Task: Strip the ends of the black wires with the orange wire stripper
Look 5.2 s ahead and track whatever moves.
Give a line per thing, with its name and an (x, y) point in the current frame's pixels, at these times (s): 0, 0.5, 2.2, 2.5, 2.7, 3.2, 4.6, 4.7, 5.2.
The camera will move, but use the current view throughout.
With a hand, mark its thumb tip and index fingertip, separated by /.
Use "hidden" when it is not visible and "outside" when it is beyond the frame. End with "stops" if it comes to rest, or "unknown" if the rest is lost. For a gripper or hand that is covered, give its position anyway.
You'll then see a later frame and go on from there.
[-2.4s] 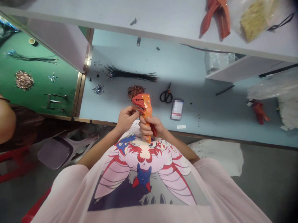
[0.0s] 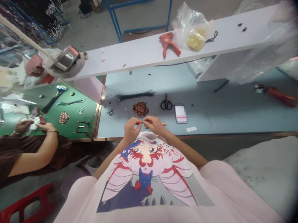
orange wire stripper: (155, 123) (151, 127) (151, 127) (151, 127) (151, 127) (142, 118) (126, 121) stops
single black wire: (141, 122) (139, 128) (119, 133) (119, 133) (133, 125) (125, 123) (116, 119) stops
left hand: (141, 123)/(142, 124) (139, 129)/(141, 128) (135, 127)/(138, 127) (132, 126)/(135, 126) (132, 126)/(136, 126) (125, 124)/(127, 124) (117, 120)/(119, 119) stops
right hand: (143, 122)/(143, 123) (152, 123)/(153, 124) (154, 127)/(153, 127) (160, 133)/(160, 128) (159, 132)/(159, 129) (147, 125)/(144, 124) (126, 134)/(127, 131) (126, 134)/(127, 132) (126, 133)/(129, 134)

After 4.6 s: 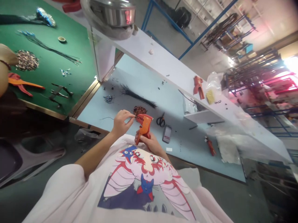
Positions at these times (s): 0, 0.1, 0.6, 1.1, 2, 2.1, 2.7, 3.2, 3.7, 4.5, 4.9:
orange wire stripper: (145, 125) (145, 125) (146, 125) (145, 124) (148, 124) (148, 123) (155, 124) stops
single black wire: (133, 116) (133, 116) (134, 117) (134, 117) (132, 116) (134, 116) (139, 117) stops
left hand: (134, 117)/(135, 117) (134, 117)/(136, 118) (134, 118)/(136, 118) (136, 118)/(137, 118) (134, 116)/(135, 117) (135, 116)/(136, 117) (139, 118)/(140, 118) stops
right hand: (140, 136)/(137, 133) (140, 137)/(138, 133) (141, 135)/(138, 136) (141, 130)/(142, 132) (145, 129)/(144, 131) (146, 130)/(144, 131) (150, 137)/(147, 137) (149, 136)/(148, 139) stops

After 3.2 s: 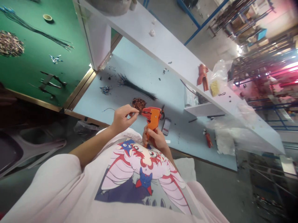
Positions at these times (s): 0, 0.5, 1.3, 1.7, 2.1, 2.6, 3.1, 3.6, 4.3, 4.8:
right hand: (147, 130)/(146, 132) (146, 131)/(144, 133) (147, 131)/(143, 132) (147, 130)/(144, 133) (147, 128)/(145, 133) (145, 130)/(147, 137) (147, 130)/(148, 137) (147, 132)/(150, 138) (150, 134)/(141, 135) (147, 132)/(141, 134)

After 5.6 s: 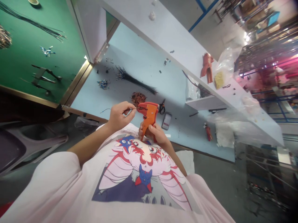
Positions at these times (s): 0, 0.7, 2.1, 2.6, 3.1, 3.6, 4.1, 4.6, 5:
orange wire stripper: (150, 115) (151, 116) (154, 116) (147, 114) (136, 118) stops
single black wire: (133, 109) (134, 109) (133, 108) (130, 108) (131, 108) (137, 111) (122, 104) (119, 100) (126, 102)
left hand: (135, 110)/(135, 111) (135, 111)/(135, 111) (133, 109)/(133, 110) (130, 108)/(131, 108) (131, 110)/(132, 110) (136, 113)/(136, 114) (122, 106)/(123, 106) (120, 101)/(118, 103) (126, 105)/(126, 104)
right hand: (148, 126)/(142, 128) (148, 127)/(143, 130) (152, 127)/(146, 128) (142, 123)/(141, 122) (139, 121)/(141, 116) (144, 113)/(141, 112) (155, 107)/(151, 107) (138, 113)/(139, 109) (138, 122)/(138, 119)

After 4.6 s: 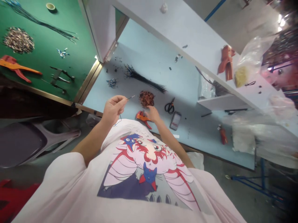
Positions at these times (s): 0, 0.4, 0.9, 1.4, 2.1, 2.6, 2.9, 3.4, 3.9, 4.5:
orange wire stripper: (142, 118) (144, 116) hidden (169, 119) (166, 122) (166, 122) (165, 122) (167, 122) stops
single black wire: (127, 99) (134, 102) (142, 102) (144, 107) (143, 109) (143, 109) (143, 109) (144, 111) stops
left hand: (128, 100)/(126, 102) (133, 105)/(133, 104) (142, 103)/(142, 103) (145, 109)/(145, 109) (144, 111)/(144, 111) (144, 111)/(144, 110) (145, 111)/(144, 111) (144, 113)/(146, 113) stops
right hand: (145, 112)/(147, 108) (145, 121)/(145, 117) (164, 113)/(152, 111) (161, 135)/(155, 122) (157, 136)/(154, 124) (156, 133)/(154, 127) (162, 141)/(154, 130) (159, 140)/(154, 128) (156, 136)/(155, 133) (164, 145)/(155, 130)

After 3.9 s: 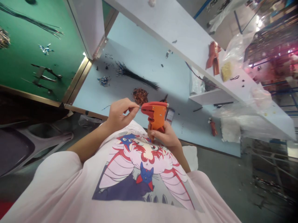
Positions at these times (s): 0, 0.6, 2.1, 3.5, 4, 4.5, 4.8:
right hand: (150, 132)/(150, 129) (158, 140)/(149, 126) (157, 142)/(149, 133) (155, 137)/(149, 128) (154, 133)/(151, 131) (156, 138)/(151, 128) (154, 138)/(149, 128)

